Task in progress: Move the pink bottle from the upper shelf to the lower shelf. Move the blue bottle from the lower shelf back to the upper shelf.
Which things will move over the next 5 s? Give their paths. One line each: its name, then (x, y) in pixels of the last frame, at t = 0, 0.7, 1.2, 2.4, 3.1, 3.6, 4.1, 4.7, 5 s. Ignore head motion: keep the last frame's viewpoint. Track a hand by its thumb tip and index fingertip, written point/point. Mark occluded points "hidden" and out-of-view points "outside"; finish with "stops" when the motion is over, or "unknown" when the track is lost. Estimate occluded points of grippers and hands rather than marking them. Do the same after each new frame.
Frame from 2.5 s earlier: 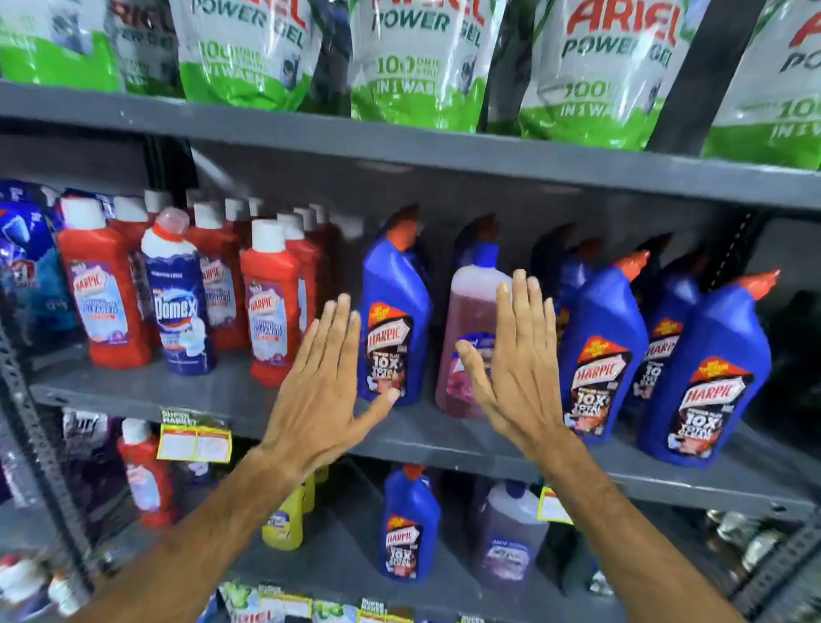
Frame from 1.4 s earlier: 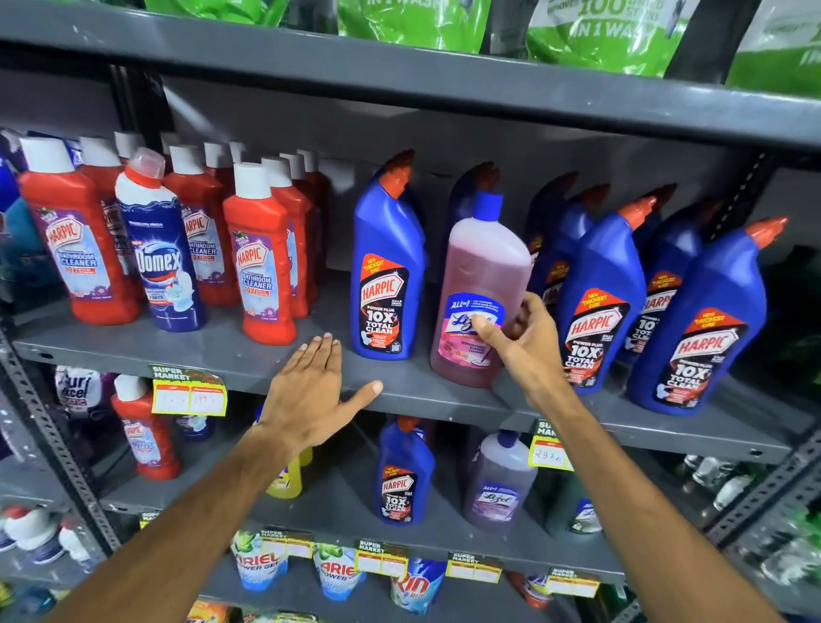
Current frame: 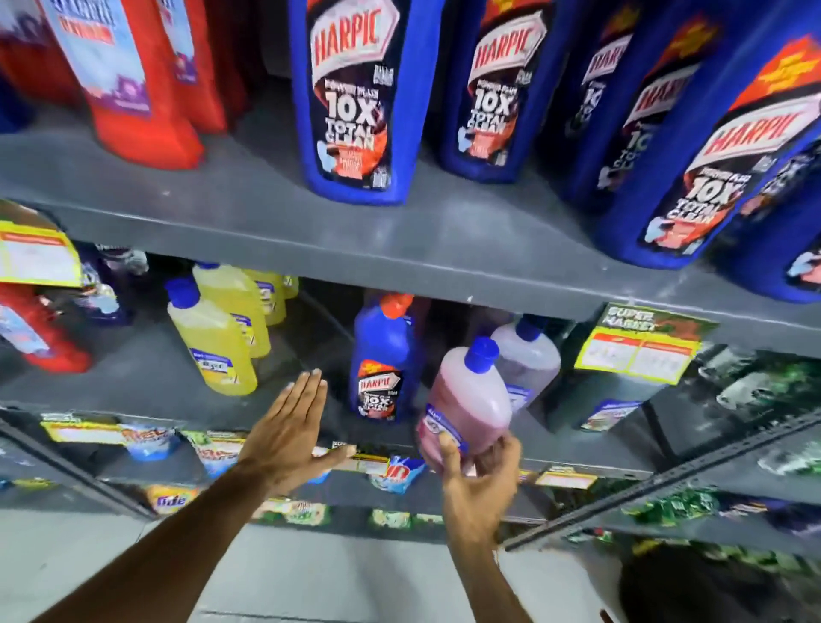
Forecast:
pink Lizol bottle with blue cap: (464, 405) (456, 367) (460, 375) stops
blue Harpic bottle with orange cap: (384, 360) (384, 360) (381, 355) (435, 288) (538, 55) (506, 79) (501, 98) (503, 97) (506, 93)
left hand: (351, 446)/(318, 380) (350, 443)/(317, 383) (350, 438)/(319, 379) (333, 381)/(229, 187) (357, 242)/(274, 139) (355, 247)/(278, 145) (355, 249)/(280, 145) (359, 246)/(280, 143) (361, 244)/(281, 145)
right hand: (444, 446)/(482, 425) (431, 398)/(479, 386) (362, 355)/(411, 307) (398, 280)/(483, 160) outside outside (483, 199)/(509, 150) stops

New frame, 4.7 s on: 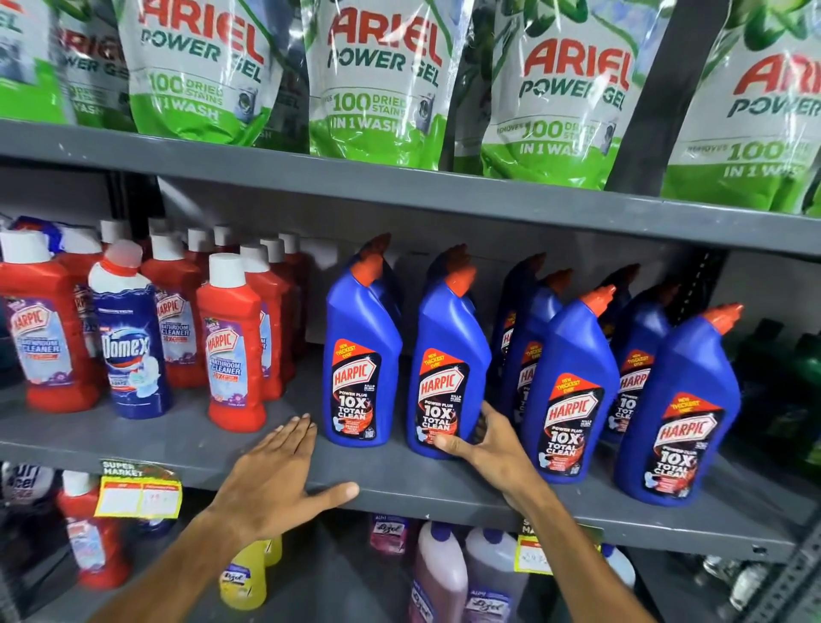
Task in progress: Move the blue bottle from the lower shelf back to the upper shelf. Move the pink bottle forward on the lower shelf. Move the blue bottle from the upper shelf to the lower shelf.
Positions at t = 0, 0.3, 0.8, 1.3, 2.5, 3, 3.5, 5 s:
pink Lizol bottle with blue cap: (439, 579) (439, 579) (439, 579) (439, 579) (388, 558) stops
blue Harpic bottle with orange cap: (448, 367) (448, 366) (453, 383) stops
left hand: (352, 486)/(311, 412) (353, 485)/(312, 414) (346, 580)/(315, 491) outside/(317, 592) outside/(320, 591) outside/(320, 590) outside/(319, 592) (27, 474)/outside
right hand: (432, 443)/(451, 406) (430, 444)/(449, 406) (464, 509)/(480, 485) outside/(463, 600) (380, 621)/(399, 586) (380, 622)/(399, 588) outside/(408, 584) (120, 387)/(168, 350)

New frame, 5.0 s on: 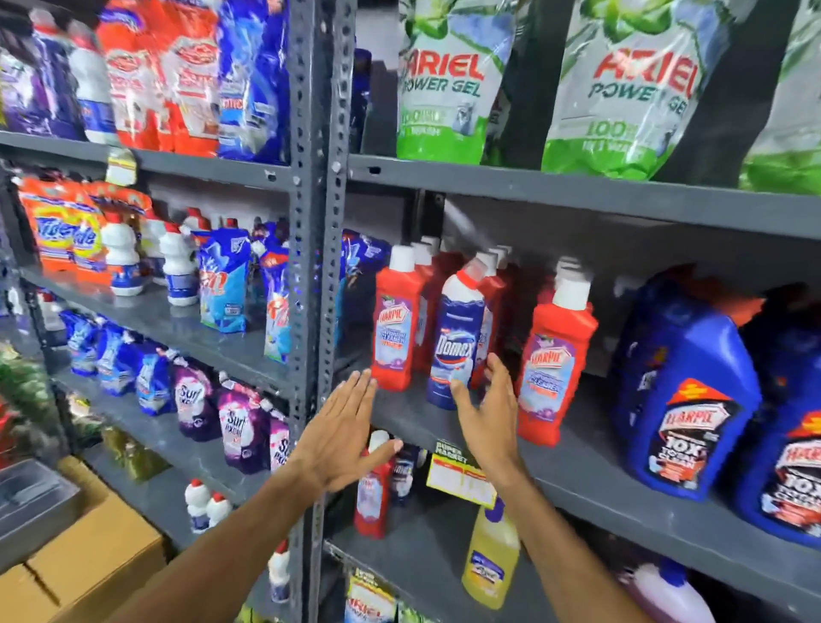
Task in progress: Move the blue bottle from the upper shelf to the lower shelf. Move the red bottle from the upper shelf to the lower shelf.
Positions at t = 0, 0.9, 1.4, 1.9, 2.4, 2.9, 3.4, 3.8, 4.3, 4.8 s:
dark blue Domex bottle: (458, 337) (450, 344) (386, 380) (374, 492) (416, 509) (418, 493) stops
red Harpic bottle with white cap: (373, 488) (373, 488) (373, 488) (373, 488) (373, 488) (373, 488) (373, 488) (375, 477) (375, 491) (398, 403)
left hand: (396, 439)/(370, 376) (395, 436)/(373, 385) (352, 498)/(329, 434) (353, 574)/(329, 521) (382, 566)/(345, 532) (386, 565)/(347, 528) (385, 565)/(347, 528) (382, 565)/(346, 527) (368, 581)/(333, 530) (371, 498)/(337, 420)
right hand: (457, 383)/(487, 356) (435, 381)/(460, 356) (370, 427)/(397, 393) (367, 542)/(387, 514) (414, 547)/(427, 521) (413, 527)/(436, 507) (413, 543)/(430, 537) (362, 502)/(384, 491) (368, 517)/(382, 496) (383, 439)/(406, 411)

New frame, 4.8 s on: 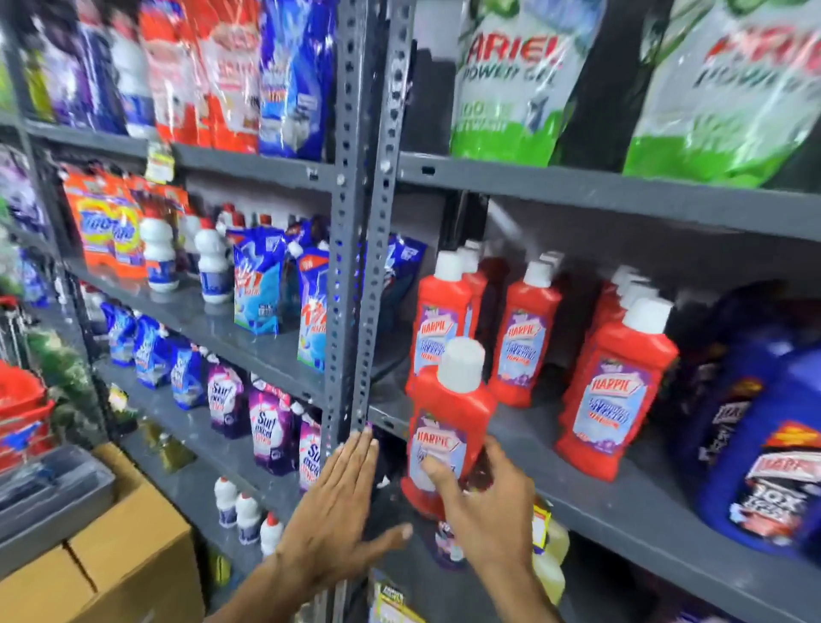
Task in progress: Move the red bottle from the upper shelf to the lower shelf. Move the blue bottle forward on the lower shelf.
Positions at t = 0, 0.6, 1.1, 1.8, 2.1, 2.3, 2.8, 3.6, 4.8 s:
dark blue Domex bottle: (449, 545) (449, 545) (449, 545) (449, 545) (449, 545) (449, 545) (449, 545) (465, 515) (417, 496)
red Harpic bottle with white cap: (445, 430) (498, 366) (502, 366) (499, 359) (500, 359) (500, 358) (437, 374) stops
left hand: (411, 530)/(374, 439) (451, 454)/(403, 395) (450, 456)/(403, 398) (451, 458)/(405, 398) (451, 458)/(405, 397) (451, 457)/(405, 398) (436, 514)/(401, 450) (417, 582)/(382, 535) (416, 582)/(385, 532)
right hand: (429, 470)/(453, 439) (482, 382)/(510, 363) (485, 388)/(514, 366) (475, 414)/(504, 380) (478, 414)/(508, 381) (478, 413)/(506, 380) (491, 440)/(515, 411) (438, 560)/(458, 538) (395, 539)/(419, 524)

